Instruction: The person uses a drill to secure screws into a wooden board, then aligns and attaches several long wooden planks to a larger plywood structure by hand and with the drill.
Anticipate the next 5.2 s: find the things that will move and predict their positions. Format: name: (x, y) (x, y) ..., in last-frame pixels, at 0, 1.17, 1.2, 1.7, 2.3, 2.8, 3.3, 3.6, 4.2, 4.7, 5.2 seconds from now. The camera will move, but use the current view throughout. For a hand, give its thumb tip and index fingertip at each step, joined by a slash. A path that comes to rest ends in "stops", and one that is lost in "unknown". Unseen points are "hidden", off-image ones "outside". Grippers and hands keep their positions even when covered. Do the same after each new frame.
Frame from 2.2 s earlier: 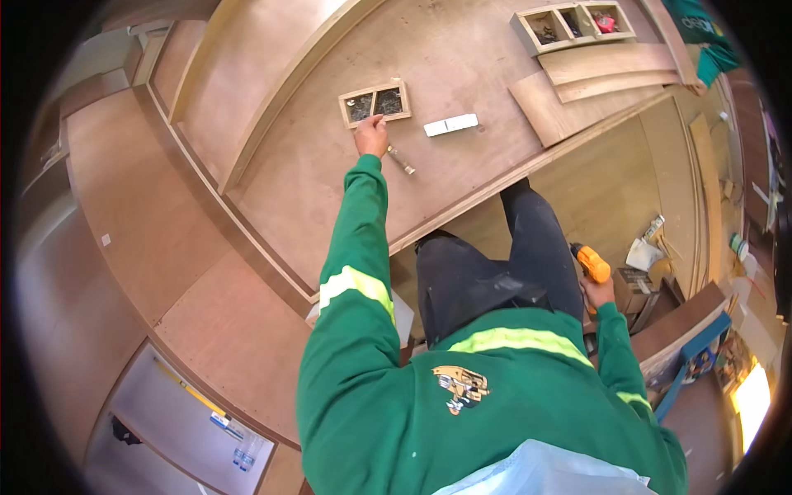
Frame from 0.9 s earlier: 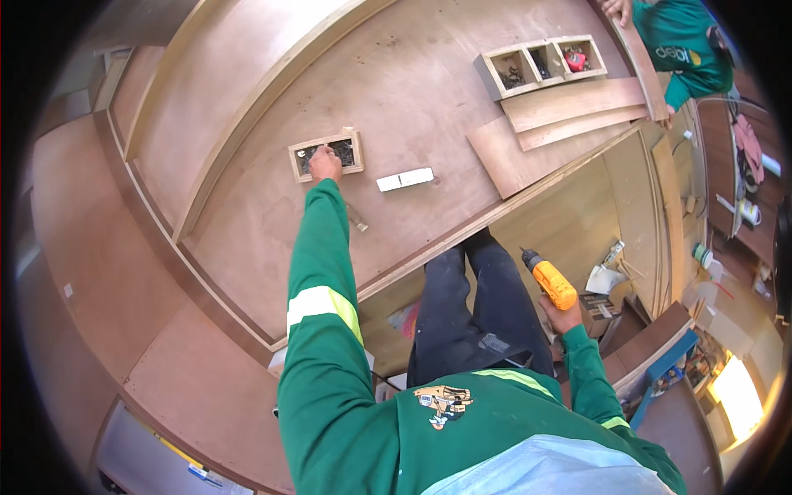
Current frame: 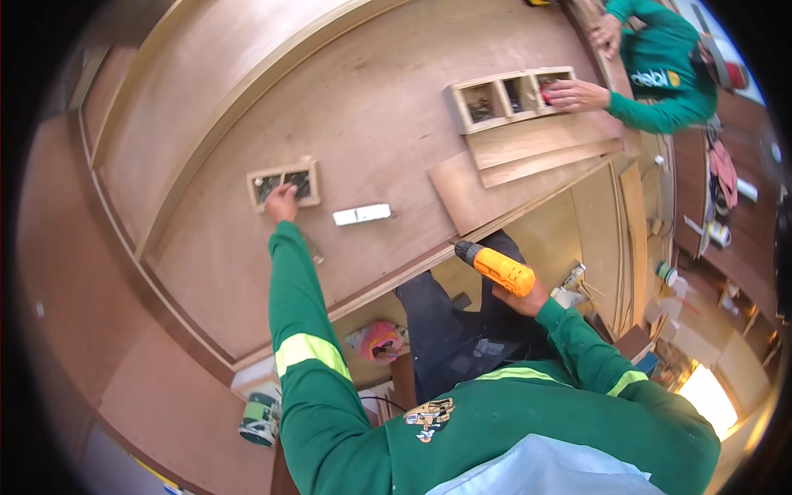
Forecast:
orange cordless drill: (501, 269) (549, 177) (548, 177) (542, 167) (536, 158) (525, 156) (491, 107) (454, 67) (438, 62) (438, 56) (432, 56)
small dark screw: hidden (426, 132) (428, 131) (460, 119) (460, 115) (452, 116) (440, 82) (411, 60) (401, 60) (401, 59) (396, 55)
left hand: (296, 184)/(291, 182) (418, 119)/(422, 112) (416, 119)/(422, 112) (445, 117)/(451, 115) (446, 112)/(452, 108) (438, 113)/(446, 111) (432, 80)/(443, 79) (406, 60)/(416, 57) (397, 60)/(406, 57) (399, 60)/(408, 56) (396, 63)/(403, 63)
right hand: (494, 293)/(493, 274) (532, 201)/(526, 191) (531, 202)/(524, 192) (523, 190)/(516, 178) (518, 180)/(510, 171) (511, 176)/(507, 161) (487, 126)/(483, 106) (454, 84)/(456, 79) (438, 78)/(438, 72) (437, 72)/(434, 66) (435, 72)/(431, 64)

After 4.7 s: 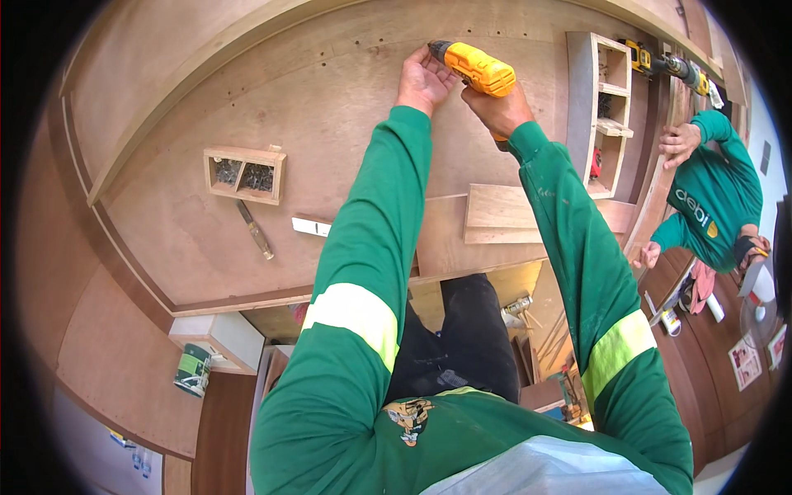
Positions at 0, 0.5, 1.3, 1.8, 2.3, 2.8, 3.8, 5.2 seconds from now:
orange cordless drill: (476, 68) (469, 63) (474, 65) (467, 58) (482, 287) (454, 316) (489, 296) (568, 136)
left hand: (425, 45)/(438, 44) (420, 48)/(428, 48) (390, 104)/(343, 61) (392, 102)/(346, 58) (316, 106)/(291, 90) (249, 162)/(245, 160) (380, 186)/(377, 175) (523, 71)/(533, 77)
right hand: (466, 90)/(465, 76) (463, 87)/(463, 71) (472, 86)/(478, 81) (478, 67)/(480, 57) (477, 298)/(477, 287) (459, 322)/(465, 312) (476, 303)/(486, 290) (549, 151)/(554, 139)

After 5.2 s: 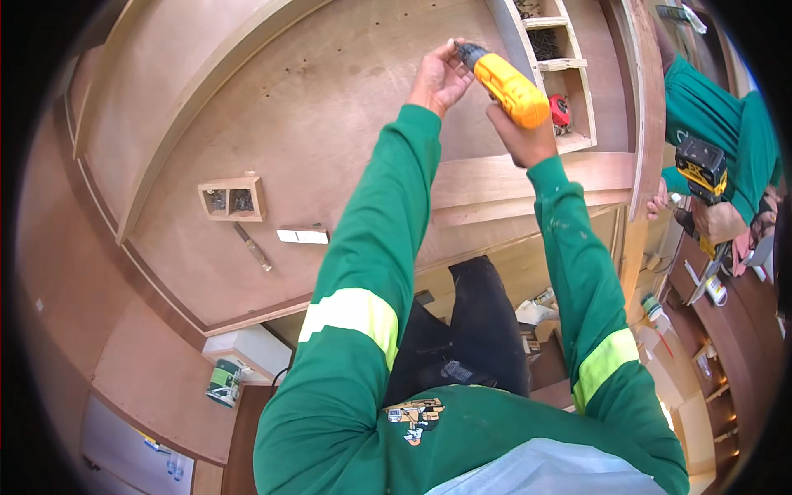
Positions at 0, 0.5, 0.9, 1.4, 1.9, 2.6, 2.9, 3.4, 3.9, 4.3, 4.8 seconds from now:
orange cordless drill: (507, 87) (490, 40) (493, 40) (484, 29) (481, 22) (499, 38) (490, 32) (468, 47) (465, 326) (446, 322) (429, 324)
small dark screw: (455, 43) (441, 17) (440, 20) (441, 21) (433, 14) (444, 20) (439, 17) hidden hidden hidden hidden
left hand: (448, 40)/(461, 42) (435, 18)/(449, 17) (434, 22)/(450, 19) (437, 20)/(449, 17) (429, 25)/(436, 26) (416, 79)/(367, 46) (416, 78)/(367, 45) (392, 75)/(356, 46) (231, 213)/(227, 206) (218, 189)/(217, 189) (253, 182)/(250, 183)
right hand: (489, 109)/(495, 95) (479, 61)/(485, 50) (483, 59)/(484, 47) (476, 50)/(478, 39) (475, 44)/(476, 33) (486, 56)/(489, 47) (488, 49)/(490, 39) (486, 60)/(489, 51) (464, 326)/(466, 315) (451, 327)/(455, 312) (436, 330)/(441, 319)

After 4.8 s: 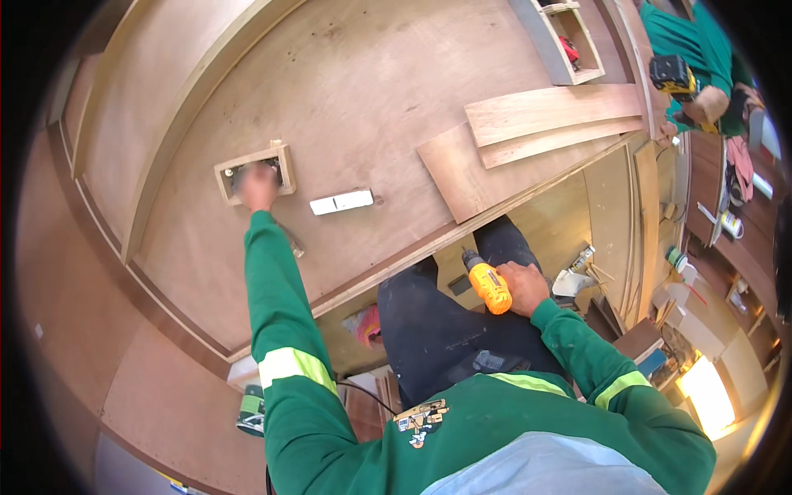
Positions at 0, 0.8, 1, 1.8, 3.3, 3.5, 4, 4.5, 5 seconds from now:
orange cordless drill: (489, 285) (500, 276) (502, 269) (540, 231) (546, 255) (562, 243) (585, 227) (578, 229) (551, 244)
three-compartment wooden box: (557, 25) (557, 25) (557, 25) (557, 25) (557, 25) (557, 25) (571, 12) (606, 48) (606, 48)
left hand: (272, 167)/(268, 171) (250, 180)/(247, 183) (274, 181)/(273, 178) (402, 156)/(412, 147) (416, 98)/(383, 92) (540, 55)/(488, 45) (539, 36)/(514, 18) (532, 52)/(506, 34) (281, 231)/(260, 231)
right hand: (498, 289)/(500, 276) (502, 285)/(507, 271) (504, 276)/(510, 265) (520, 250)/(520, 232) (539, 277)/(542, 256) (551, 267)/(554, 246) (569, 253)/(570, 237) (567, 254)/(566, 245) (546, 269)/(548, 251)

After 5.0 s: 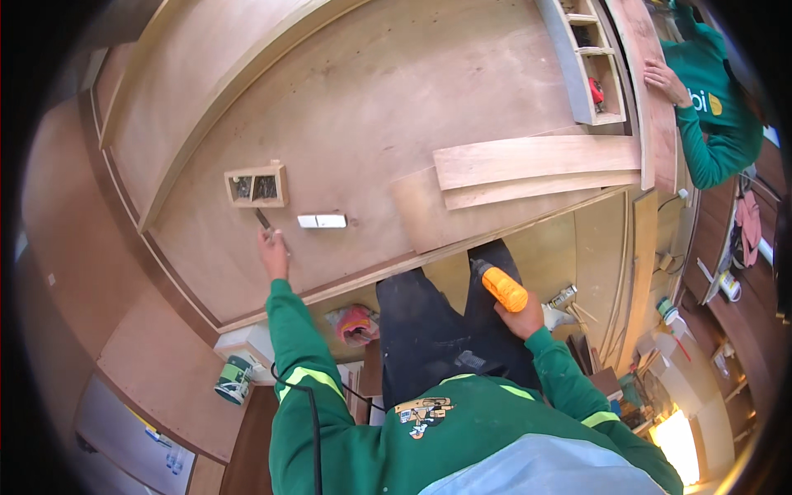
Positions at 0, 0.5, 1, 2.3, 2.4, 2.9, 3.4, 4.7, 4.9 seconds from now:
orange cordless drill: (502, 286) (454, 294) (439, 234) (416, 194) (385, 169) (379, 152) (381, 191) stops
left hand: (276, 232)/(260, 228) (276, 289)/(271, 282) (279, 226)/(272, 210) (333, 104)/(315, 91) (327, 104)/(310, 92) (349, 93)/(332, 76) unknown
right hand: (496, 307)/(503, 291) (445, 314)/(452, 299) (440, 250)/(451, 233) (436, 208)/(443, 195) (408, 182)/(414, 172) (390, 162)/(396, 152) (295, 377)/(308, 368) (307, 429)/(308, 428) (306, 418)/(308, 416)

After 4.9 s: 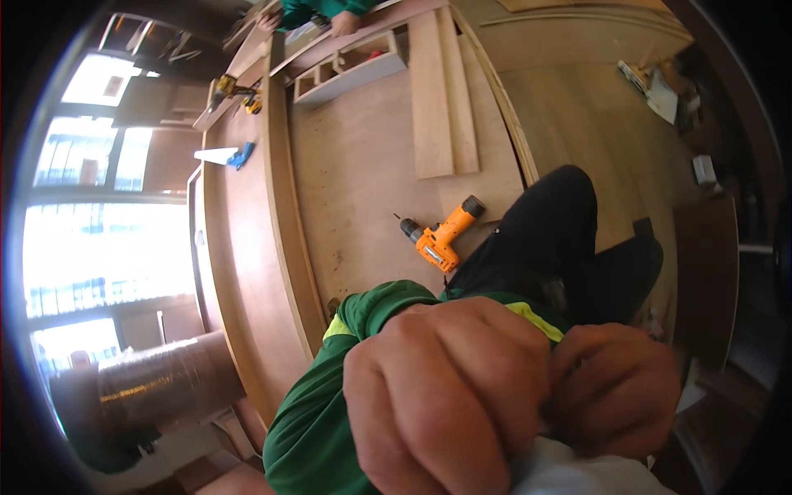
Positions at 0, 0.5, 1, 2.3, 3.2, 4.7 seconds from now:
shorter plywood plank: (429, 94) (429, 94) (429, 94) (417, 90) (396, 107) (412, 168)
longer plywood plank: (459, 89) (459, 89) (459, 89) (459, 89) (459, 89) (621, 141)
left hand: outside (379, 477)/(417, 477) (475, 163)/(432, 127) (441, 141)/(395, 124) (381, 188)/(356, 162) (377, 189)/(382, 174)
right hand: (574, 458)/(573, 450) (556, 452)/(546, 446) (625, 192)/(623, 191) (603, 202)/(605, 202) (581, 181)/(583, 178) (660, 228)/(655, 224)

